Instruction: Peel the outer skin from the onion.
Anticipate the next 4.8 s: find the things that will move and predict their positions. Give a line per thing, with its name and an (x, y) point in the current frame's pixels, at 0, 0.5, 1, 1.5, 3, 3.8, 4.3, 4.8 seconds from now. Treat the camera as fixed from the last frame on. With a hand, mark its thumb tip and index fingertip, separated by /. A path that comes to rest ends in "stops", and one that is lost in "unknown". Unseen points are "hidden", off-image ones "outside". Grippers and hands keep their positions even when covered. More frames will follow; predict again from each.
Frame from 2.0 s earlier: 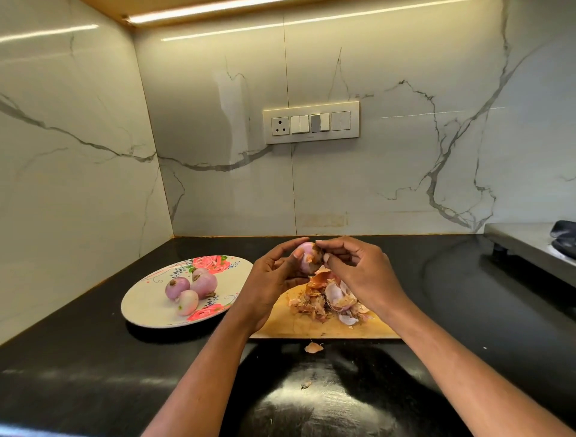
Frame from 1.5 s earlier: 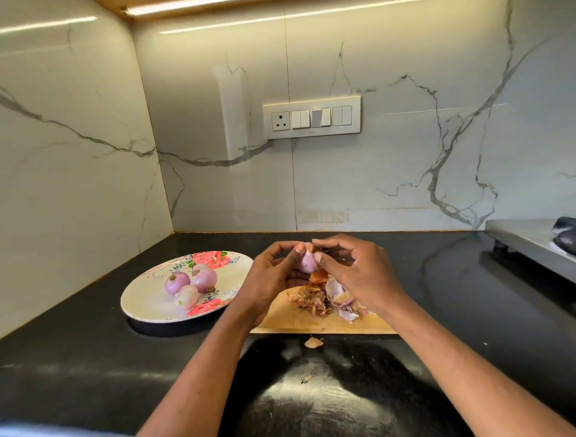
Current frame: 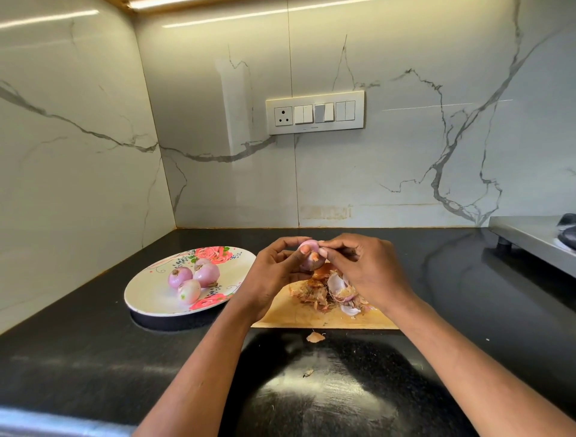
left hand: (307, 249)/(311, 241) (305, 247)/(310, 239) (306, 247)/(310, 240) (307, 248)/(312, 239) (299, 243)/(312, 235) (296, 238)/(306, 235) (307, 243)/(304, 241) (301, 239)/(309, 236)
right hand: (322, 250)/(318, 244) (330, 244)/(326, 232) (321, 259)/(324, 232) (337, 243)/(339, 233) (340, 243)/(339, 240) (318, 250)/(316, 235) (316, 249)/(317, 239) (328, 250)/(320, 237)

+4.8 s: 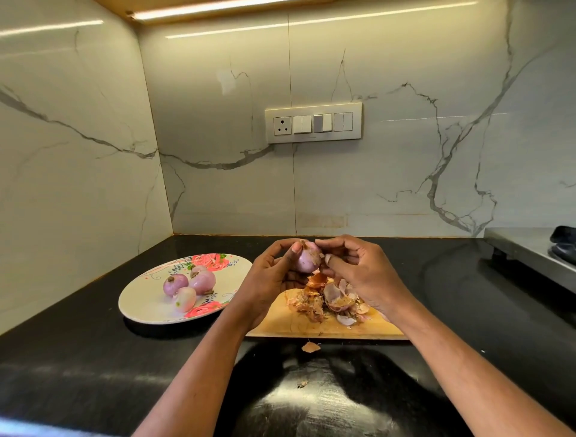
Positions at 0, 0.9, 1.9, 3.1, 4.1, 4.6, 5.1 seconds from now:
left hand: (298, 247)/(306, 245) (296, 247)/(307, 246) (298, 253)/(305, 246) (305, 256)/(311, 243) stops

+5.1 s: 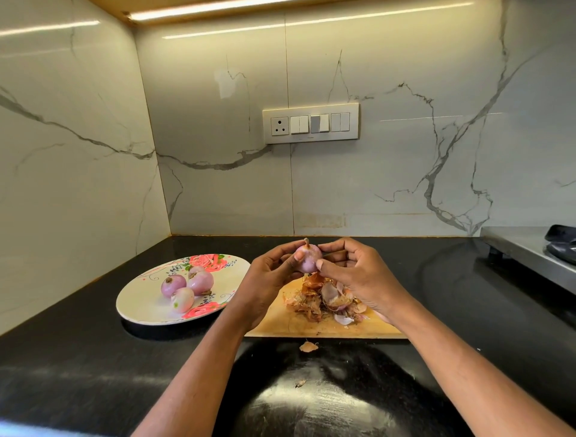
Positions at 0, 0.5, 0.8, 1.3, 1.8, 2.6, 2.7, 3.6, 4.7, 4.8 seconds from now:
small red onion: (308, 258) (307, 257) (308, 256) (308, 258) (306, 255) (305, 256) (306, 258) (306, 263) (298, 249) (302, 252)
left hand: (301, 256)/(305, 242) (298, 254)/(304, 244) (297, 253)/(305, 242) (298, 255)/(306, 242) (295, 252)/(304, 240) (297, 253)/(308, 245) (298, 253)/(309, 246) (297, 250)/(312, 259) (294, 255)/(295, 238) (300, 262)/(297, 238)
right hand: (316, 265)/(318, 251) (323, 260)/(319, 250) (322, 261)/(319, 249) (317, 257)/(319, 251) (318, 258)/(318, 247) (314, 259)/(315, 247) (312, 259)/(316, 248) (307, 266)/(315, 254) (326, 252)/(324, 253) (324, 245)/(320, 238)

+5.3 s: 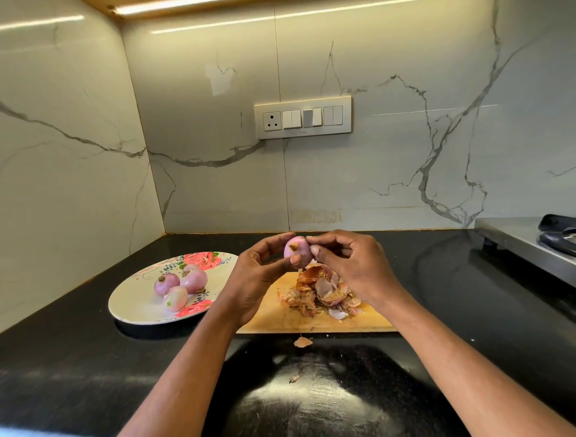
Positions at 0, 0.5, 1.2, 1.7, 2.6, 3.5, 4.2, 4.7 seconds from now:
right hand: (313, 250)/(308, 238) (311, 253)/(311, 245) (318, 253)/(319, 249) (314, 252)/(315, 248) (310, 254)/(323, 239) (329, 252)/(316, 245) (325, 251)/(318, 255) (319, 254)/(311, 244)

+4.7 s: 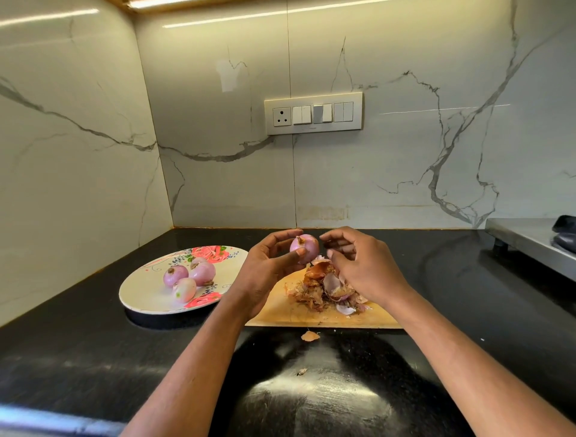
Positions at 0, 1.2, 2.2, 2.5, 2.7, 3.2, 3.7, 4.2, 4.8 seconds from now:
left hand: (304, 253)/(302, 234) (307, 257)/(306, 234) (309, 262)/(308, 238) (308, 261)/(306, 237) (311, 264)/(309, 238) (311, 260)/(306, 236) (313, 257)/(307, 235) (312, 262)/(307, 234) (314, 258)/(308, 233)
right hand: (327, 249)/(320, 240) (326, 242)/(333, 230) (329, 245)/(328, 242) (325, 238)/(326, 235) (327, 243)/(330, 234) (331, 252)/(327, 251) (326, 248)/(323, 240) (317, 246)/(316, 237) (322, 247)/(320, 241)

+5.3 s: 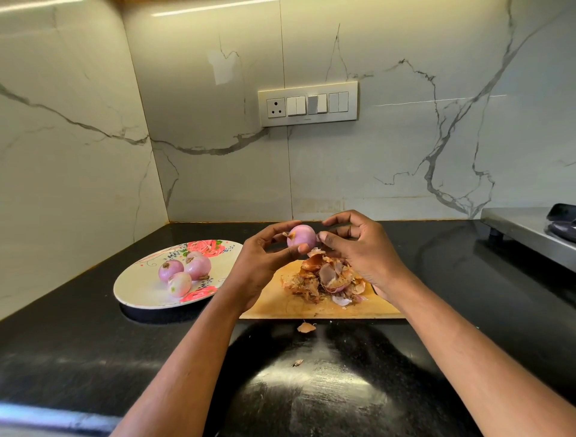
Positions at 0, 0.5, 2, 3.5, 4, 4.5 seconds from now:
left hand: (309, 248)/(303, 225) (293, 236)/(298, 223) (295, 233)/(303, 222) (290, 233)/(301, 226) (296, 237)/(304, 226) (290, 235)/(303, 227)
right hand: (320, 236)/(324, 225) (323, 229)/(320, 224) (309, 236)/(311, 231) (305, 245)/(309, 231) (308, 240)/(313, 235) (311, 235)/(313, 232)

